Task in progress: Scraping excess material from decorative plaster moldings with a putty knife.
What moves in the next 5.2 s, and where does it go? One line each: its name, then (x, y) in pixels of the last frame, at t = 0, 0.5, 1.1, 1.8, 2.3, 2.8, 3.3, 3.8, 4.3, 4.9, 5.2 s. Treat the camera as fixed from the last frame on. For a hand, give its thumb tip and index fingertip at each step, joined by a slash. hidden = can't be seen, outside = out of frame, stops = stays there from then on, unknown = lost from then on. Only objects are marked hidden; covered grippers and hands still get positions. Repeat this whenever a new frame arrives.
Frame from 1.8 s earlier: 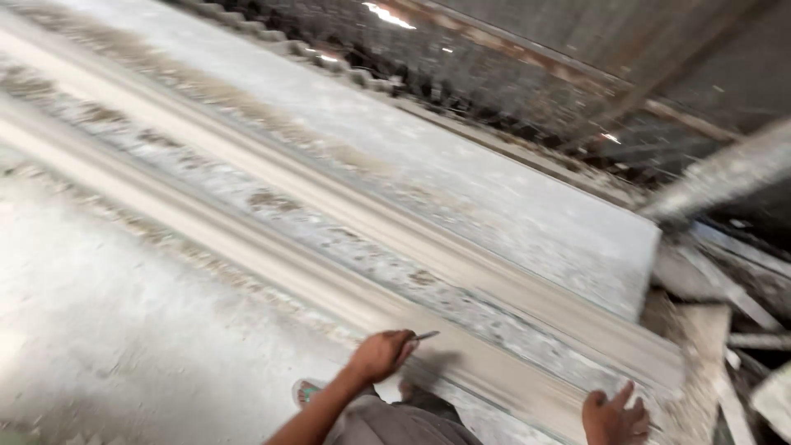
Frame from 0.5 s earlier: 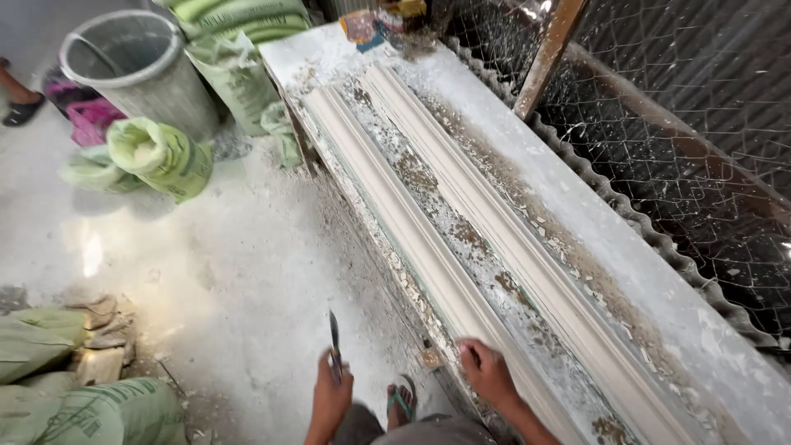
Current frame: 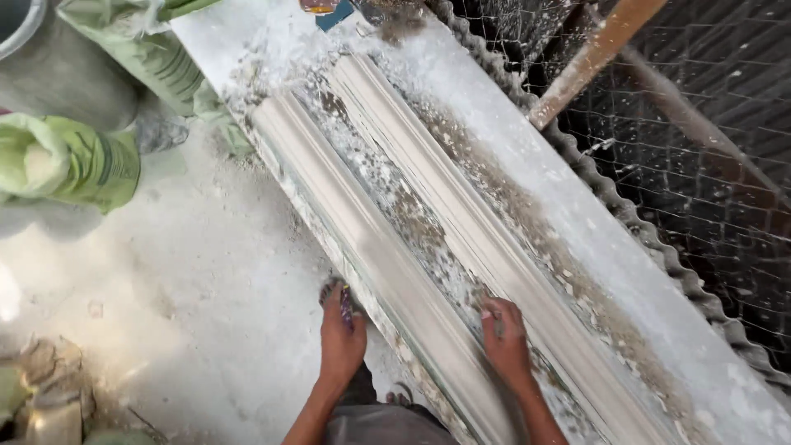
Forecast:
small knife with purple handle: (345, 297) (356, 133) (424, 211) (434, 240) (444, 231) (437, 228) (425, 217) (393, 161) (359, 113) (373, 116) (380, 129)
left hand: (357, 322)/(340, 292) (361, 158)/(353, 130) (427, 244)/(417, 208) (448, 261)/(438, 258) (459, 247)/(440, 253) (450, 251)/(441, 256) (436, 237)/(428, 238) (399, 183)/(395, 176) (366, 138)/(357, 114) (376, 159)/(371, 125) (376, 166)/(375, 132)
right hand: (488, 316)/(487, 303) (465, 205)/(476, 189) (471, 203)/(483, 189) (469, 203)/(481, 190) (469, 202)/(481, 188) (469, 202)/(481, 188) (468, 202)/(480, 187) (467, 202)/(479, 187) (466, 203)/(479, 188) (464, 197)/(476, 183) (463, 196)/(476, 182)

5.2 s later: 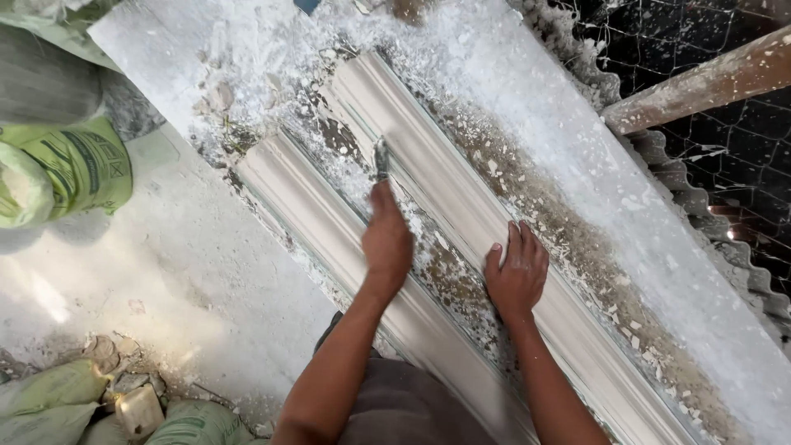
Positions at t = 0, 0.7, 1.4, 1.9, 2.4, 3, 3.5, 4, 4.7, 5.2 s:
small knife with purple handle: (382, 173) (369, 167) (344, 134) (339, 137) (307, 102) (375, 248) (294, 138) (296, 105) (297, 117) (322, 151)
left hand: (385, 224)/(376, 179) (384, 216)/(367, 174) (356, 177)/(341, 142) (358, 178)/(337, 141) (316, 137)/(300, 104) (367, 274)/(365, 251) (264, 149)/(283, 138) (252, 97)/(278, 107) (243, 88)/(276, 112) (284, 134)/(309, 155)
right hand: (498, 243)/(513, 221) (490, 243)/(506, 219) (492, 241)/(506, 218) (488, 245)/(502, 222) (489, 247)/(503, 225) (480, 264)/(495, 242) (452, 282)/(482, 275) (411, 293)/(444, 292) (413, 300)/(443, 297) (413, 300)/(444, 297)

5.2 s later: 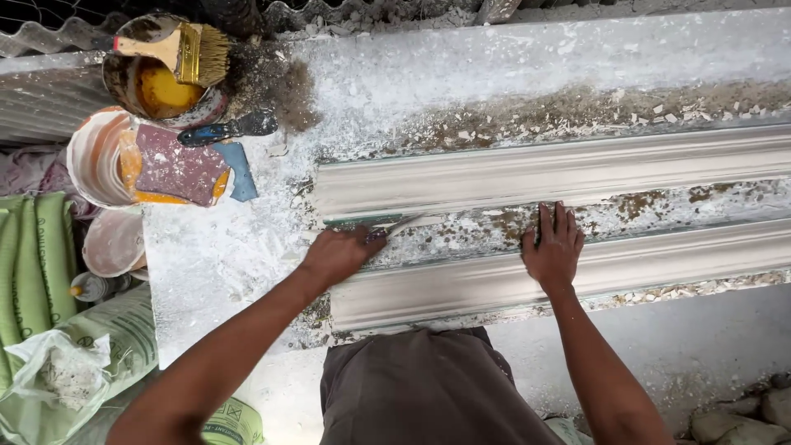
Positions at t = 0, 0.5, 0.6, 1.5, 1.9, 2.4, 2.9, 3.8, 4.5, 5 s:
small knife with purple handle: (379, 231) (399, 232) (380, 230) (366, 242) (393, 239) (450, 239) (379, 228) (414, 226) (415, 229) (423, 228)
left hand: (353, 252)/(377, 243) (374, 244)/(402, 240) (351, 247)/(376, 239) (328, 257)/(366, 247) (365, 256)/(393, 244) (424, 258)/(448, 242) (357, 254)/(370, 242) (396, 249)/(405, 239) (400, 252)/(408, 243) (408, 250)/(418, 238)

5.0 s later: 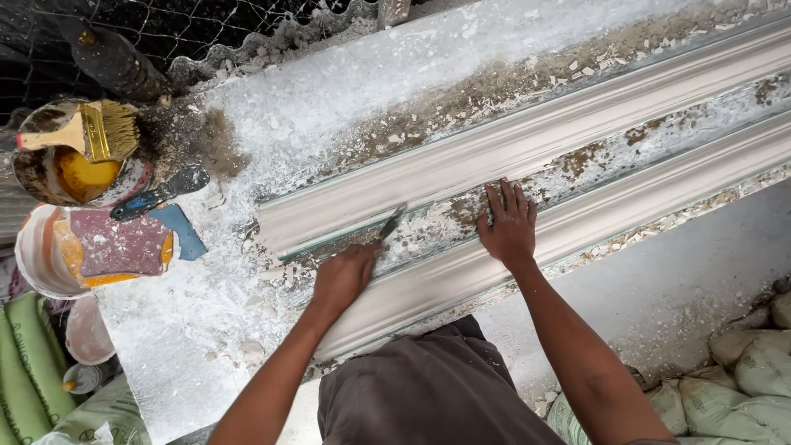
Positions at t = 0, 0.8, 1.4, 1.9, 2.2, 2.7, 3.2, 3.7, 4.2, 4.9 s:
small knife with purple handle: (382, 234) (427, 216) (429, 214) (445, 208) (460, 200) (482, 185) (482, 176) (479, 179) (507, 171) (506, 170)
left hand: (372, 259)/(380, 245) (418, 237)/(424, 226) (420, 238)/(426, 226) (439, 229)/(442, 218) (453, 225)/(458, 210) (474, 209)/(480, 200) (474, 204)/(481, 184) (459, 201)/(478, 184) (487, 197)/(508, 176) (489, 190)/(511, 173)
right hand: (485, 213)/(489, 184) (479, 214)/(484, 185) (475, 214)/(481, 183) (473, 213)/(491, 179) (476, 211)/(497, 180) (520, 197)/(531, 168) (594, 153)/(601, 128) stops

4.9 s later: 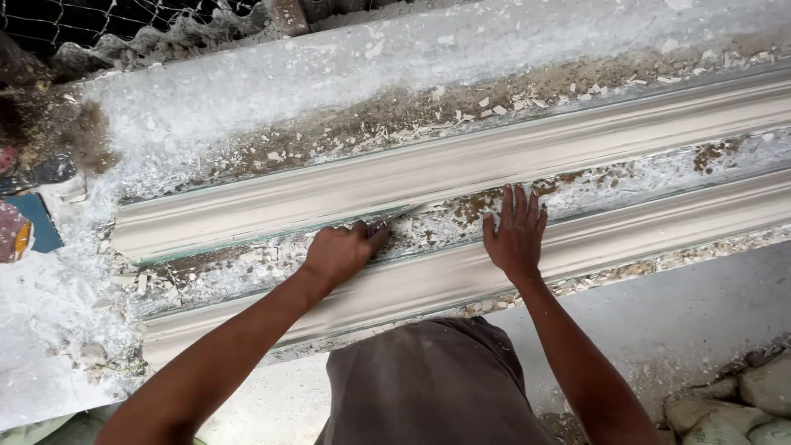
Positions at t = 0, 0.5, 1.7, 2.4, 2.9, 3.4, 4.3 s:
small knife with purple handle: (383, 224) (384, 225) (379, 226) (380, 226) (397, 224) (431, 216) (443, 218)
left hand: (361, 243)/(389, 227) (357, 247)/(384, 226) (367, 256)/(375, 238) (369, 255)/(380, 236) (392, 248)/(401, 231) (423, 237)/(430, 225) (429, 239)/(445, 224)

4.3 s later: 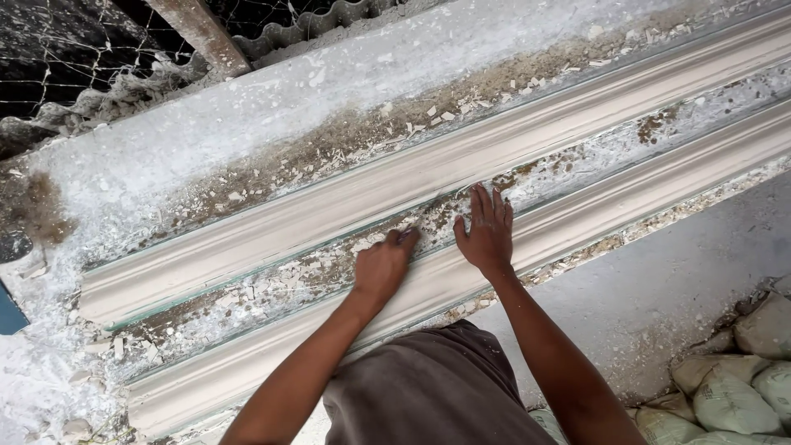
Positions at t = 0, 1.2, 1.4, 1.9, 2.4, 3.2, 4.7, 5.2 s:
small knife with purple handle: (413, 226) (335, 277) (332, 282) (336, 285) (409, 258) (465, 205) (460, 200) (502, 185)
left hand: (403, 250)/(416, 232) (336, 299)/(324, 282) (333, 302)/(320, 284) (331, 305)/(320, 289) (423, 272)/(411, 266) (462, 230)/(463, 210) (447, 229)/(460, 209) (498, 210)/(501, 192)
right hand: (460, 219)/(474, 190) (455, 219)/(455, 196) (452, 243)/(457, 218) (462, 298)/(455, 273) (584, 269)/(588, 268) (611, 146)/(616, 123) (608, 147)/(620, 121) (604, 150)/(621, 121)

